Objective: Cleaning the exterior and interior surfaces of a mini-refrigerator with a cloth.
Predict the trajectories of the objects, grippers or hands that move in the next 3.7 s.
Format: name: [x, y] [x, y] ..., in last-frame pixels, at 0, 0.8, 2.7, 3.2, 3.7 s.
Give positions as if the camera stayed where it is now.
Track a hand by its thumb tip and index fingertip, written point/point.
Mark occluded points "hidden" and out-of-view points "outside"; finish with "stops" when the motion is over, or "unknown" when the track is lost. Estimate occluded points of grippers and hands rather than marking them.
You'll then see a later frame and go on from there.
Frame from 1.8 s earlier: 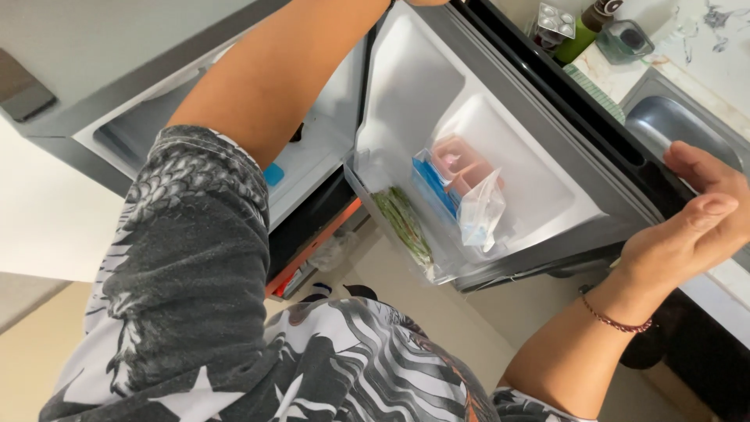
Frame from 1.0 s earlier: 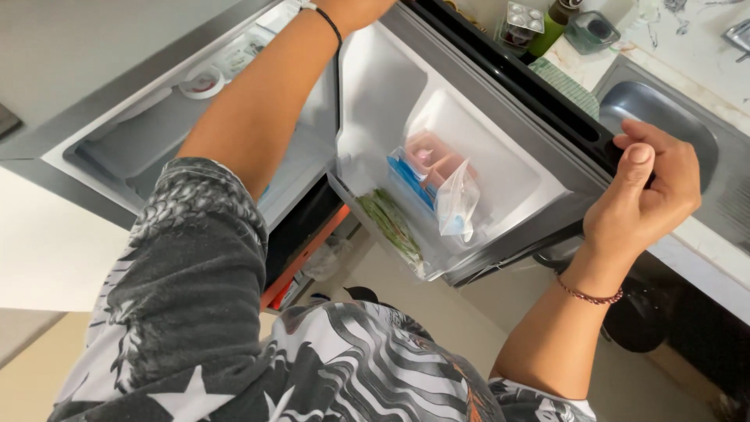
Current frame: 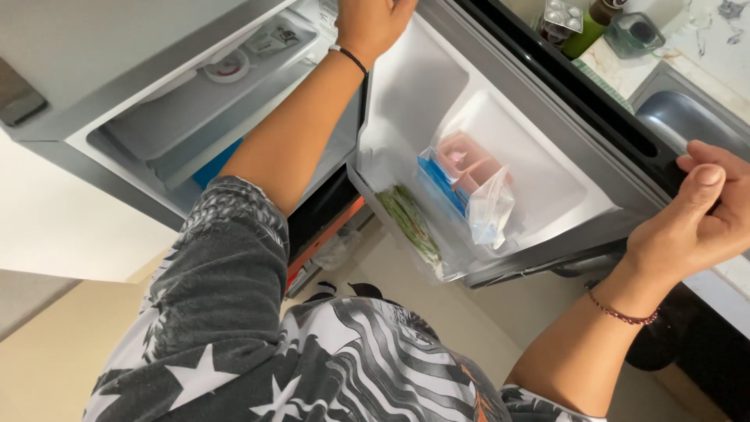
red and white striped cloth: [496, 67] [410, 40] [383, 74] [414, 84] [459, 97]
mini-refrigerator door: [498, 152] [499, 144] [506, 154] [512, 140] [525, 148]
left hand: outside/[393, 18] [414, 56]/[414, 41] [392, 64]/[372, 48] unknown
right hand: [707, 176]/[690, 159] [708, 189]/[684, 168] [720, 200]/[695, 176] [714, 175]/[689, 161] outside/[703, 153]

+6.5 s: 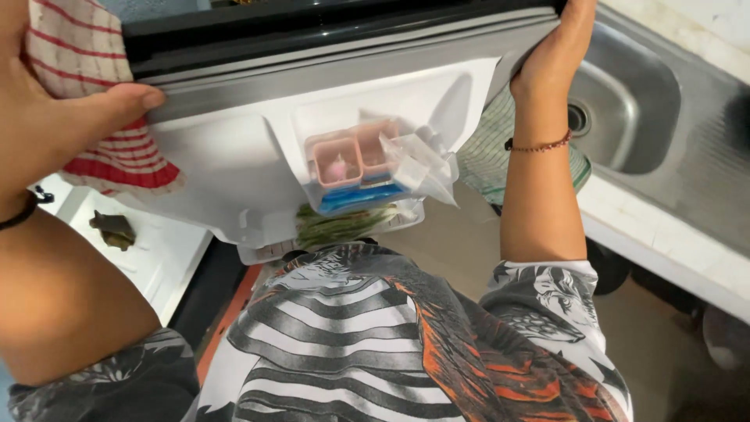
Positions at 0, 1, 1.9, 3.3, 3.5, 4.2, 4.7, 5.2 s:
red and white striped cloth: [96, 100] outside [451, 24] hidden outside outside outside [103, 3]
mini-refrigerator door: [311, 129] [324, 105] [298, 126] [316, 109] [311, 112] [304, 111] [311, 101] [279, 127]
left hand: [134, 103]/[88, 57] outside [186, 161]/[91, 103] [176, 139]/[124, 124] [178, 136]/[125, 121] [160, 136]/[117, 119] [160, 133]/[96, 107] [156, 195]/[89, 184]
right hand: outside outside [440, 63]/[427, 5] unknown

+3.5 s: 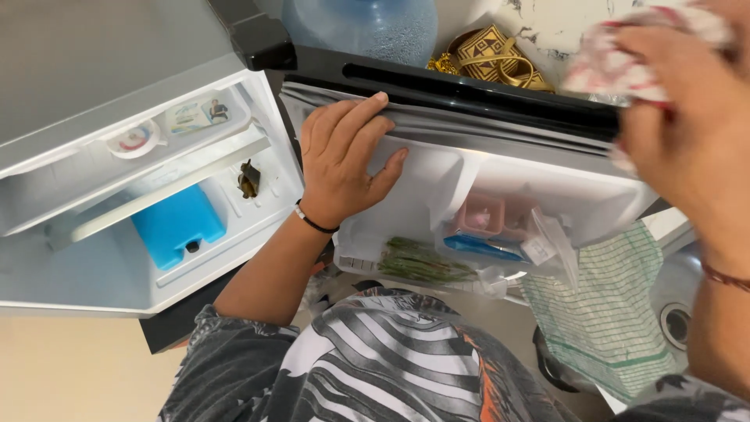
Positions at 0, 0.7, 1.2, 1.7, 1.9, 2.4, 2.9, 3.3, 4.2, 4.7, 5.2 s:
red and white striped cloth: [627, 64] [591, 115] [703, 108] [422, 57] [410, 18] [20, 134] [199, 265] [255, 221] [242, 238] [236, 252] [224, 271]
mini-refrigerator door: [469, 176] [459, 173] [474, 168] [449, 172] [404, 198] stops
left hand: [400, 146]/[386, 123] [388, 141]/[383, 119] [390, 139]/[382, 108] [371, 175]/[359, 148] [182, 237]/[154, 210] outside outside outside [54, 339]/[13, 344] [89, 340]/[85, 335] [234, 291]/[207, 251]
right hand: [627, 94]/[598, 57] [557, 122]/[587, 116] [702, 127]/[705, 118] [417, 85]/[431, 48] [426, 54]/[424, 43] [33, 149]/[24, 125] [204, 257]/[201, 249] [249, 234]/[250, 215] [240, 252]/[233, 238] [234, 270]/[218, 256] [252, 279]/[240, 254]

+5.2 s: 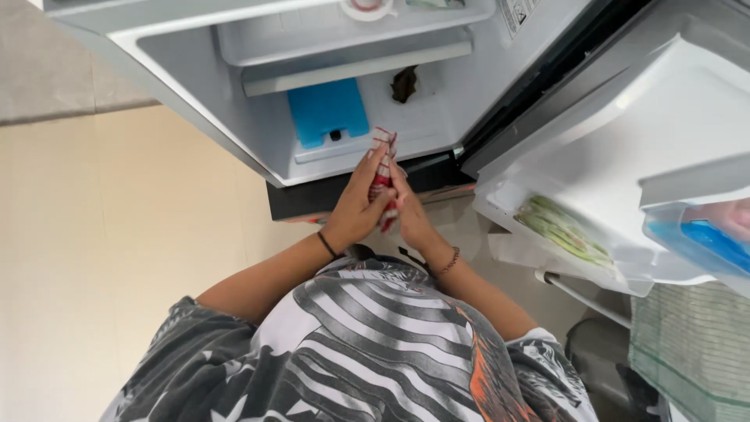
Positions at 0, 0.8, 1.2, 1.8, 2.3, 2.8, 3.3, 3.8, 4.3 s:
red and white striped cloth: [383, 170] [409, 65] [281, 98] [375, 152] [378, 143] [403, 126] [379, 117] [377, 116] [353, 119]
left hand: [390, 193]/[380, 146] [256, 101]/[260, 100] [240, 97]/[261, 91] [310, 168]/[310, 148] [325, 204]/[315, 173] [324, 205]/[316, 174] [327, 205]/[318, 173] [326, 203]/[317, 171] [328, 195]/[312, 155]
right hand: [403, 187]/[396, 158] [408, 97]/[404, 53] [302, 129]/[280, 85] [388, 170]/[379, 146] [380, 156]/[382, 141] [397, 144]/[401, 131] [372, 133]/[378, 111] [370, 135]/[375, 113] [352, 142]/[351, 118]

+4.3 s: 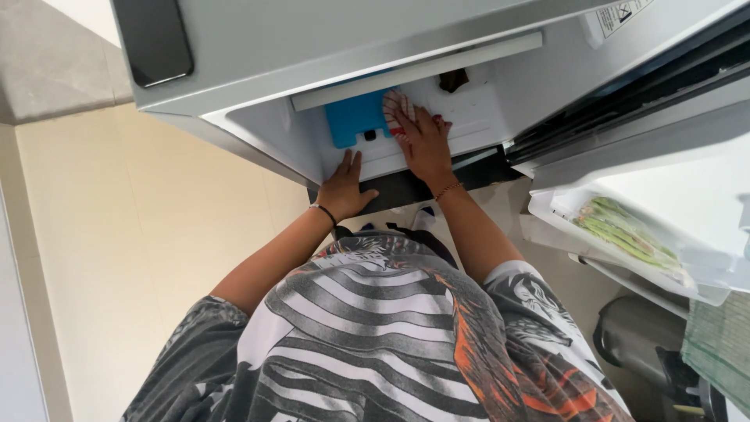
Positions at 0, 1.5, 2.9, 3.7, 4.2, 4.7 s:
red and white striped cloth: [402, 114] [519, 209] [663, 261] [666, 286] outside outside
mini-refrigerator door: [662, 152] [662, 152] [700, 163] [740, 151] outside outside
left hand: [376, 194]/[357, 152] [418, 199]/[415, 170] [551, 221]/[547, 218] [569, 228]/[574, 214] outside outside
right hand: [401, 138]/[400, 113] [526, 233]/[530, 215] [652, 282]/[667, 267] [662, 308]/[663, 299] outside outside

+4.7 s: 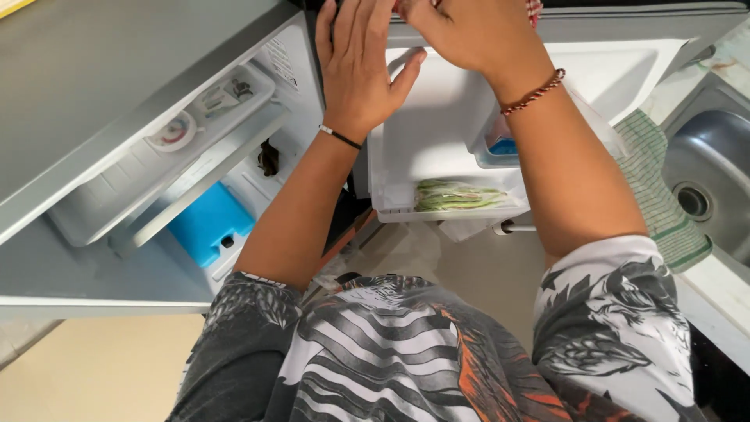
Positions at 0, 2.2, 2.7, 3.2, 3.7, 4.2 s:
red and white striped cloth: [531, 12] outside [416, 13] [408, 48] [402, 77] [398, 109]
mini-refrigerator door: [480, 100] [481, 96] [494, 73] [472, 79] [455, 114] [458, 124]
left hand: [415, 54]/outside [403, 62]/[362, 6] [405, 67]/[379, 7] [384, 62]/[384, 3] [373, 84]/[374, 51] [386, 75]/[387, 42]
right hand: [424, 1]/[420, 9] outside unknown

